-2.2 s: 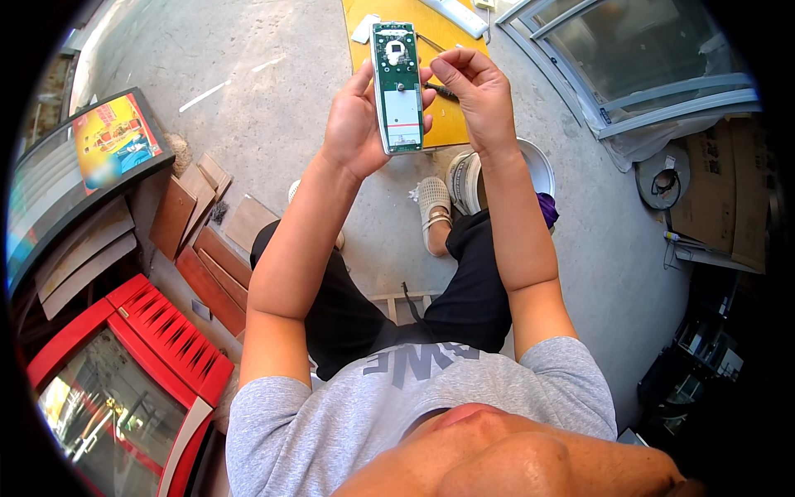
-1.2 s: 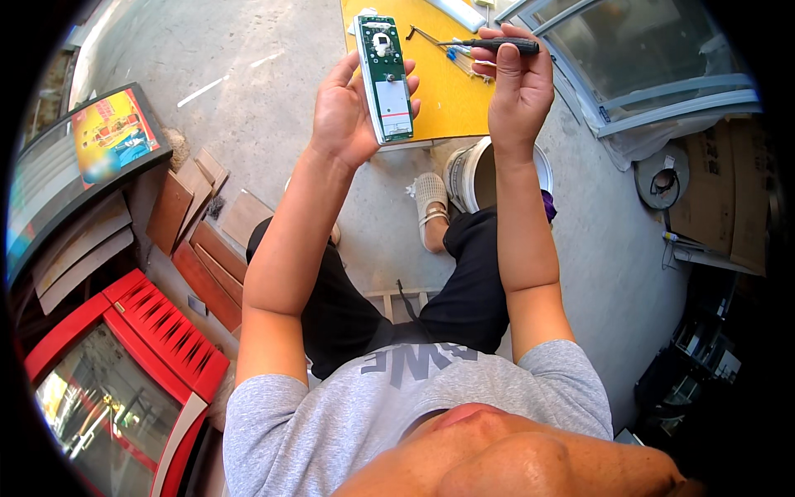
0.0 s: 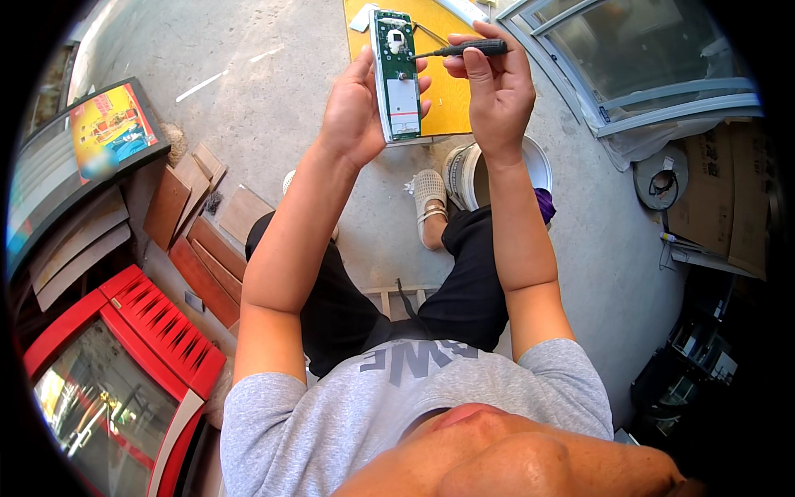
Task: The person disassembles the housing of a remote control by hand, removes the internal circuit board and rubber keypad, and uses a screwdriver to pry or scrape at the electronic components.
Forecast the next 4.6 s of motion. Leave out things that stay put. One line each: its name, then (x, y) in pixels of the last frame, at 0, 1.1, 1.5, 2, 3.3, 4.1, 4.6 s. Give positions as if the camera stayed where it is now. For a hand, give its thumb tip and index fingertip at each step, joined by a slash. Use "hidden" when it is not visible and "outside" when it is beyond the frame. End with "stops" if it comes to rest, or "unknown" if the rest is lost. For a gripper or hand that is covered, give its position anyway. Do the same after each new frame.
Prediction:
left hand: (365, 53)/(410, 51) (381, 54)/(417, 58) (383, 54)/(420, 59) unknown
right hand: (472, 51)/(474, 34) (488, 57)/(490, 25) (471, 57)/(491, 18) (465, 63)/(480, 25) (466, 63)/(480, 27) (468, 62)/(473, 28) (458, 62)/(470, 31)

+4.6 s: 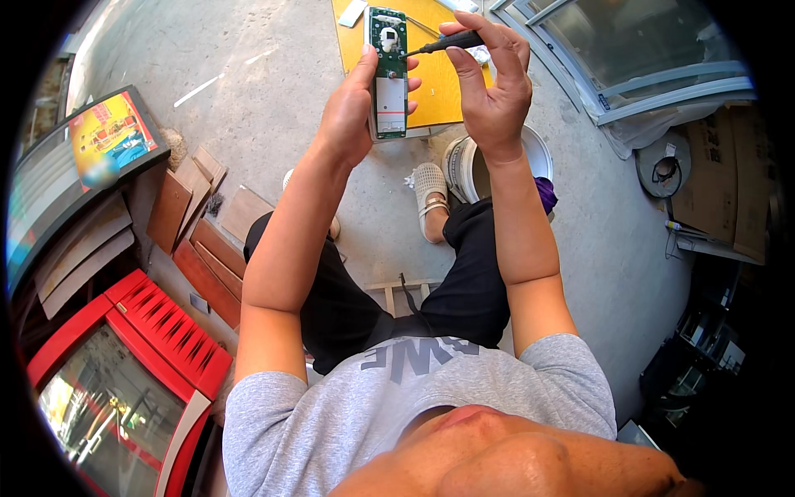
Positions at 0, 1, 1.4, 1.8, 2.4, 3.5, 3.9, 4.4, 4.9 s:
remote control half with green circuit board: (389, 73) (357, 71) (352, 73) (348, 72) (348, 71) (340, 65) (345, 65) (343, 62) (295, 49)
black-handled screwdriver: (446, 43) (470, 50) (412, 73) stops
crumpled white tissue: hidden hidden (480, 52) (477, 52) (491, 41) (431, 9) stops
pair of clear and blue screwdrivers: (430, 31) (430, 31) (430, 31) (430, 31) (430, 31) (440, 43) stops
left hand: (364, 47)/(404, 52) (329, 52)/(365, 49) (326, 52)/(362, 49) (322, 51)/(360, 47) (321, 51)/(360, 46) (315, 46)/(352, 42) (320, 45)/(357, 40) (317, 43)/(354, 37) (268, 37)/(307, 22)
right hand: (444, 49)/(453, 17) (466, 54)/(477, 50) (424, 85)/(434, 78) (481, 64)/(480, 48) (502, 43)/(496, 39) (458, 72)/(464, 66) (464, 44)/(466, 39) (457, 41)/(465, 36) (450, 53)/(459, 51)

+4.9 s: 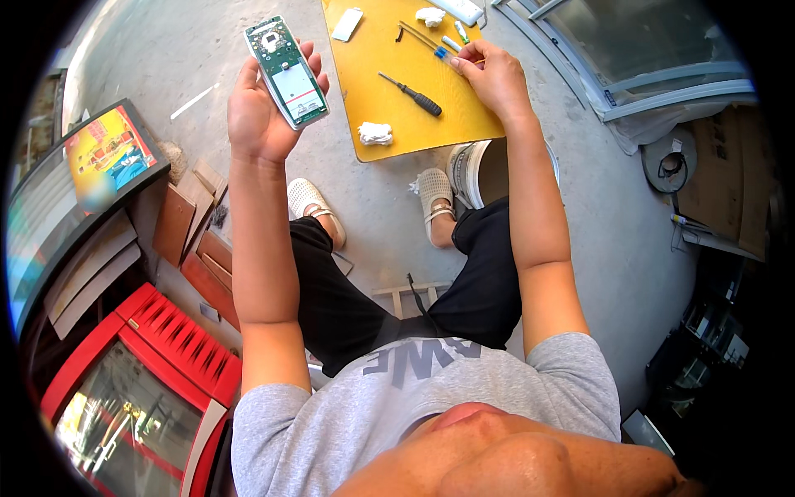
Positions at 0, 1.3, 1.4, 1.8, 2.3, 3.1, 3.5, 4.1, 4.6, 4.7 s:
remote control half with green circuit board: (286, 71) (258, 71) (252, 71) (268, 76) (257, 102) (246, 134) (229, 179) (275, 167) (264, 128) (263, 123)
white battery cover: (347, 24) (364, 4) (371, 9) (367, 27) stops
left hand: (256, 60)/(296, 41) (224, 67)/(257, 37) (218, 67)/(250, 38) (220, 60)/(245, 36) (219, 58)/(248, 33) (218, 128)/(260, 104) (196, 183)/(233, 155) (237, 164)/(281, 131) (234, 120)/(265, 98) (231, 115)/(263, 94)
right hand: (453, 63)/(462, 60) (376, 0)/outside (384, 6)/outside (382, 114)/(386, 95) (436, 96)/(439, 86) (518, 209)/(508, 209) (510, 205)/(500, 209) (521, 92)/(518, 93) (464, 77)/(462, 74) (461, 78)/(459, 75)

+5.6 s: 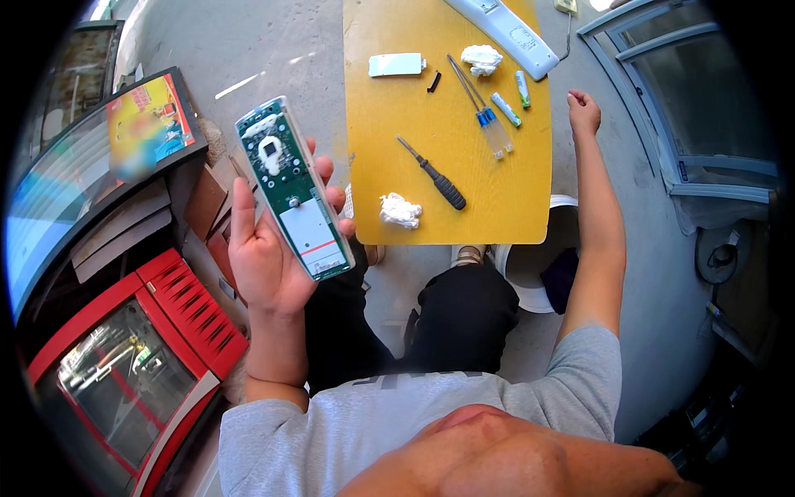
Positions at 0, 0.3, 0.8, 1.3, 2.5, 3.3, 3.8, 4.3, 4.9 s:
remote control half with green circuit board: (294, 189) (325, 187) (392, 166) (415, 192) (400, 181) (407, 180) (320, 131) (349, 150) (406, 182)
black-handled screwdriver: (432, 173) (432, 173) hidden hidden hidden hidden (429, 167) (486, 180) (402, 316)
left hand: (241, 184)/(304, 141) (270, 174)/(337, 139) (337, 136)/(424, 116) (372, 156)/(436, 163) (361, 149)/(416, 151) (360, 145)/(418, 133) (272, 121)/(328, 84) (294, 130)/(358, 100) (351, 138)/(428, 143)
right hand: (567, 95)/(570, 91) (610, 108)/(608, 97) (476, 163)/(516, 127) (424, 197)/(457, 188) (408, 196)/(409, 198) (424, 182)/(436, 174) (446, 180)/(473, 166) (521, 175)/(543, 136) (464, 258)/(497, 215)

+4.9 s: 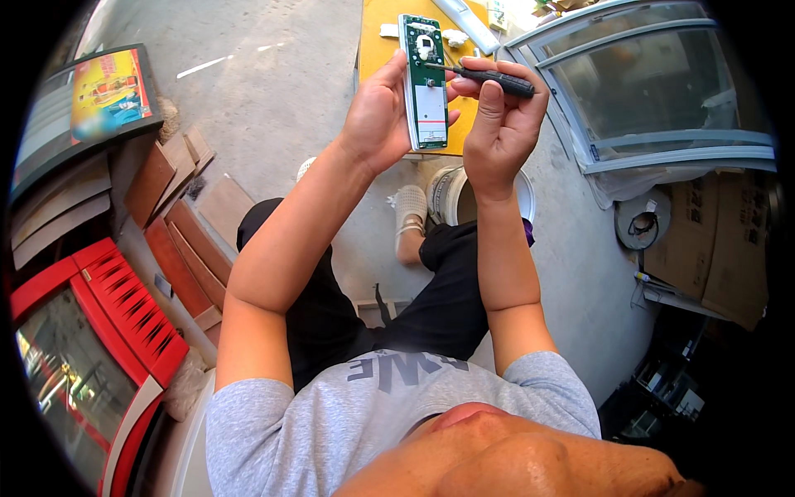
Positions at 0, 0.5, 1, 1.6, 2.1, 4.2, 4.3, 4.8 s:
left hand: (392, 51)/(443, 59) (402, 55)/(450, 56) (402, 57)/(451, 59) stops
right hand: (488, 83)/(499, 68) (490, 82)/(501, 69) (488, 81)/(499, 68) (489, 79)/(504, 58) (478, 78)/(519, 41) (492, 80)/(502, 52) (495, 80)/(505, 51) (498, 81)/(521, 49)

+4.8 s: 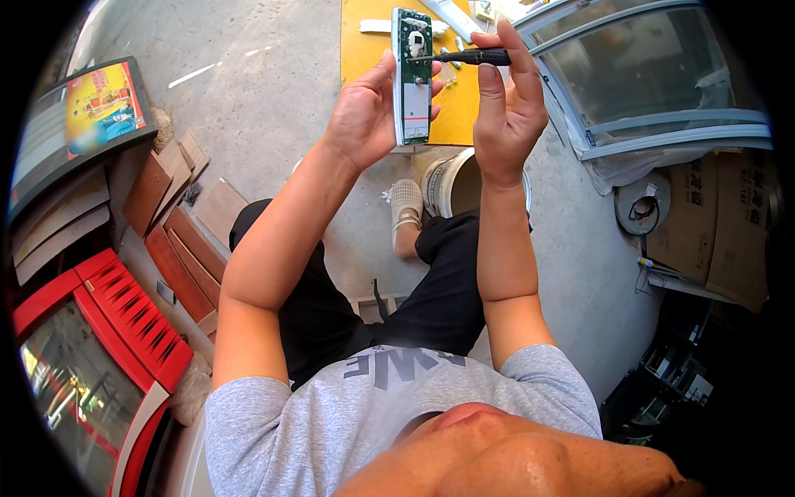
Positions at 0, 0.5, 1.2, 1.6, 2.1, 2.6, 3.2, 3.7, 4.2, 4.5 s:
black-handled screwdriver: (463, 57) (467, 63) (466, 57) (472, 60) (472, 61) (466, 65) (469, 63) (489, 58) (478, 59) (474, 61)
right hand: (474, 64)/(495, 30) (477, 70)/(499, 34) (473, 64)/(501, 26) (476, 64)/(512, 26) (477, 64)/(505, 27) (470, 71)/(492, 37) (468, 72)/(488, 42) (497, 68)/(521, 42) (487, 67)/(509, 39) (482, 71)/(499, 39)

